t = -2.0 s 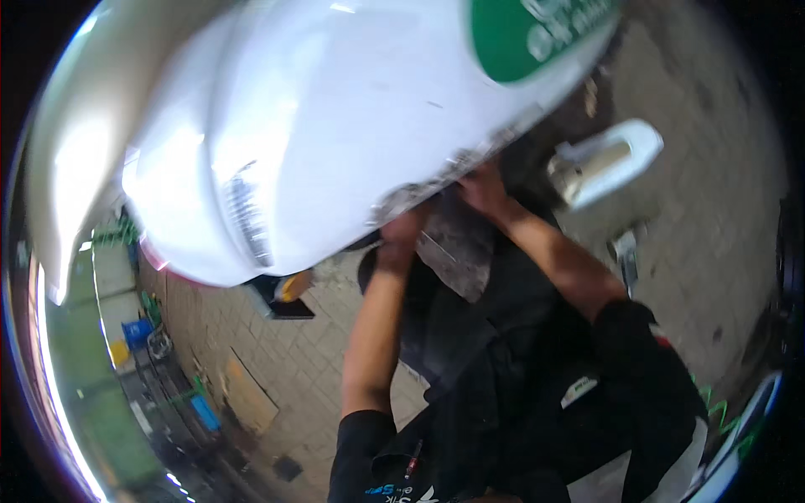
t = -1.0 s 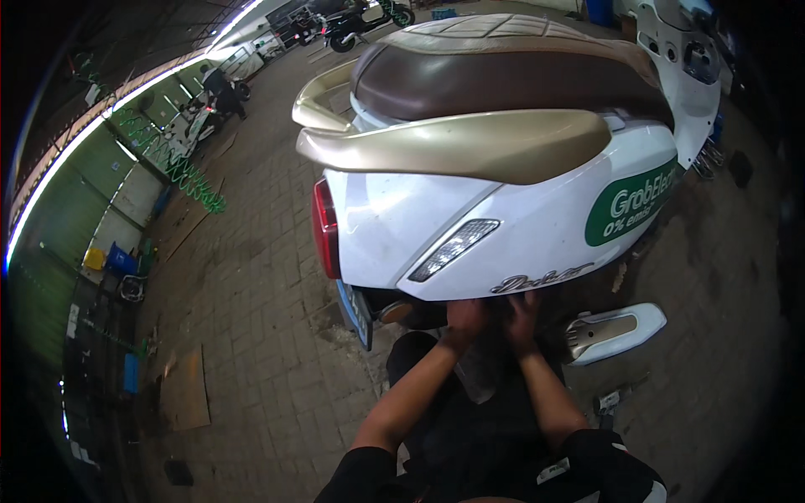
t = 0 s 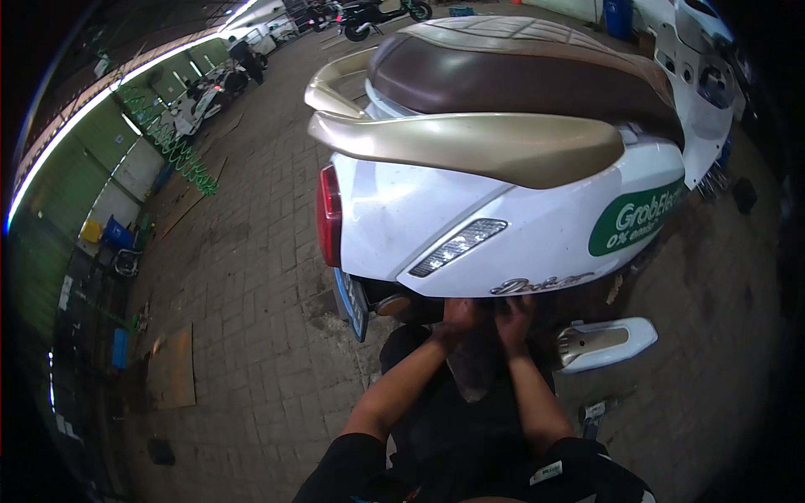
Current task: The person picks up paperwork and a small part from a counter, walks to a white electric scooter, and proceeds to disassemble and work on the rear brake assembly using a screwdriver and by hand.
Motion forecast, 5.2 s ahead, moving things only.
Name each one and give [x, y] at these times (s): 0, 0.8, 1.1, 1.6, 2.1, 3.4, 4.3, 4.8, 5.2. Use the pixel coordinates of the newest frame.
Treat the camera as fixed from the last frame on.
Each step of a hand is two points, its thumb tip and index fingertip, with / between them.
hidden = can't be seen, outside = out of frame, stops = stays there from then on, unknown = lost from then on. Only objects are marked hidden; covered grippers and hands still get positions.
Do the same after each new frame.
left hand: [487, 294]/[487, 284] [495, 303]/[490, 265] [495, 302]/[488, 266] [492, 303]/[489, 267] [494, 304]/[490, 268] [492, 300]/[493, 279] stops

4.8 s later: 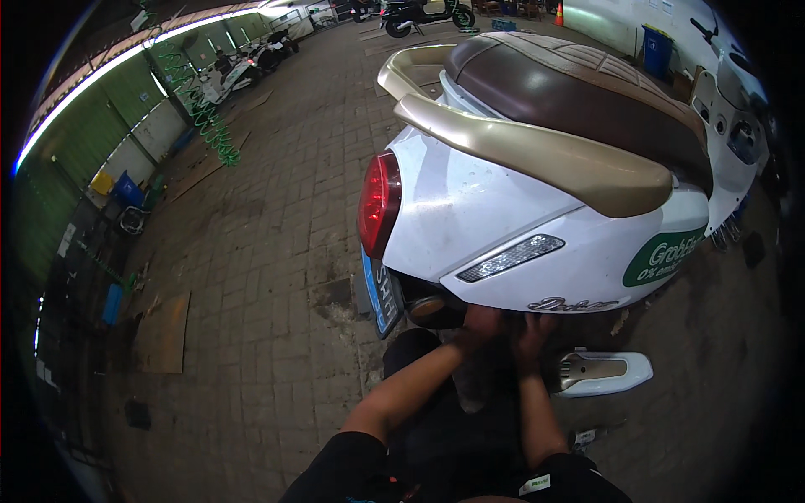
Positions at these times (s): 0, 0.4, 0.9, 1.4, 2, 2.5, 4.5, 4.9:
black metal brake caliper: hidden hidden hidden hidden [499, 290] [482, 293] [492, 309] [486, 320]
left hand: [503, 318]/[505, 298] [509, 318]/[510, 295] [505, 316]/[506, 297] [505, 315]/[507, 297] [494, 312]/[495, 273] [477, 311]/[471, 270] [454, 337]/[466, 327] [433, 329]/[448, 321]
right hand: [512, 319]/[528, 300] [512, 320]/[524, 302] [510, 318]/[522, 302] [511, 318]/[521, 302] [504, 310]/[509, 298] [496, 324]/[504, 308] [497, 312]/[501, 304] [479, 315]/[488, 309]

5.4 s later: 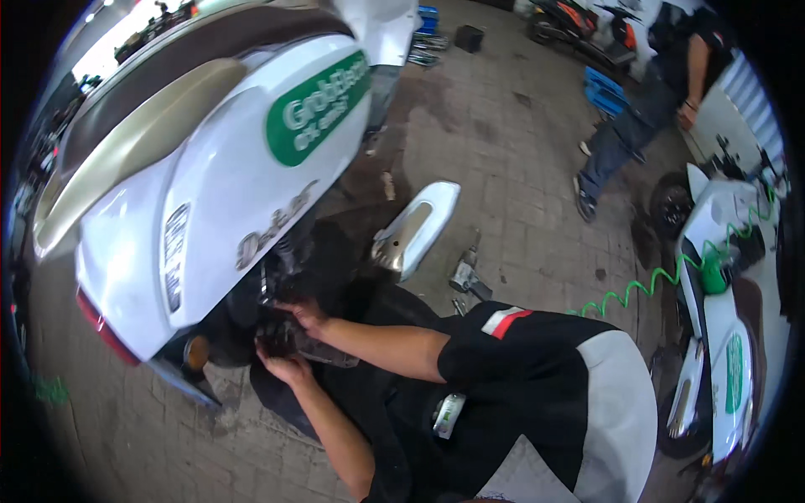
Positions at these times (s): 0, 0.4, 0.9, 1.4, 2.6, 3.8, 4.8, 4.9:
black metal brake caliper: [270, 317] [271, 305] [264, 300] [269, 308] [267, 292] [258, 308] stops
left hand: [258, 340]/[263, 322] [278, 324]/[273, 315] [260, 318]/[258, 313] [249, 332]/[252, 318] [238, 354]/[240, 332] [267, 311]/[259, 307] [269, 294]/[237, 306] [274, 290]/[241, 302]
right hand: [277, 300]/[276, 292] [268, 307]/[269, 292] [268, 311]/[269, 296] [276, 307]/[276, 302] [280, 293]/[280, 284] [270, 309]/[266, 316] stops

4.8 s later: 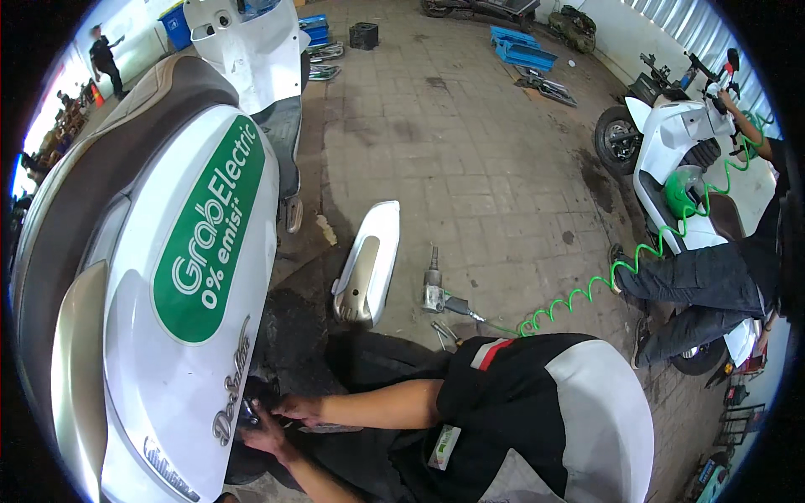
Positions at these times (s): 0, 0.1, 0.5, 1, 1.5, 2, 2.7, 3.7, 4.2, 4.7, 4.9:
black metal brake caliper: [252, 406] [253, 405] [267, 407] [250, 383] [249, 384] [261, 371] [250, 409] [255, 397] [264, 390] [258, 404] [260, 411]
left hand: [254, 399]/[231, 416] [257, 393]/[232, 410] [266, 400]/[243, 399] [269, 401]/[245, 400] [269, 397]/[241, 397] [273, 389]/[248, 389] [263, 407]/[247, 405] [264, 407]/[254, 409] [268, 400]/[257, 405] [266, 402]/[257, 405] [246, 426]/[249, 419]
right hand: [267, 409]/[261, 416] [269, 405]/[263, 410] [271, 400]/[270, 406] [269, 388]/[271, 393] [268, 385]/[268, 384] [273, 381]/[277, 383] [263, 395]/[263, 400] [264, 394]/[263, 400] [266, 391]/[270, 403] [268, 394]/[266, 404] [264, 407]/[259, 413]

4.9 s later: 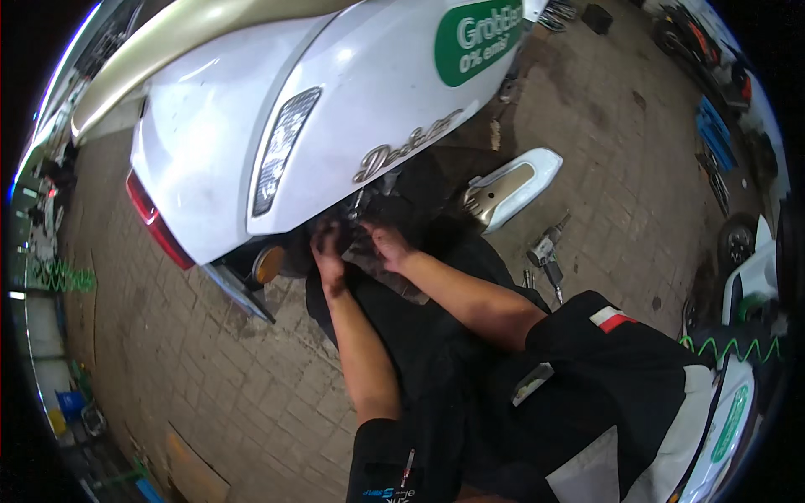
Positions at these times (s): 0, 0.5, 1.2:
black metal brake caliper: [350, 223] [358, 201] [370, 191]
left hand: [326, 226]/[333, 223] [342, 204]/[346, 204] [350, 199]/[352, 194]
right hand: [357, 221]/[347, 224] [371, 209]/[363, 213] [376, 199]/[367, 205]

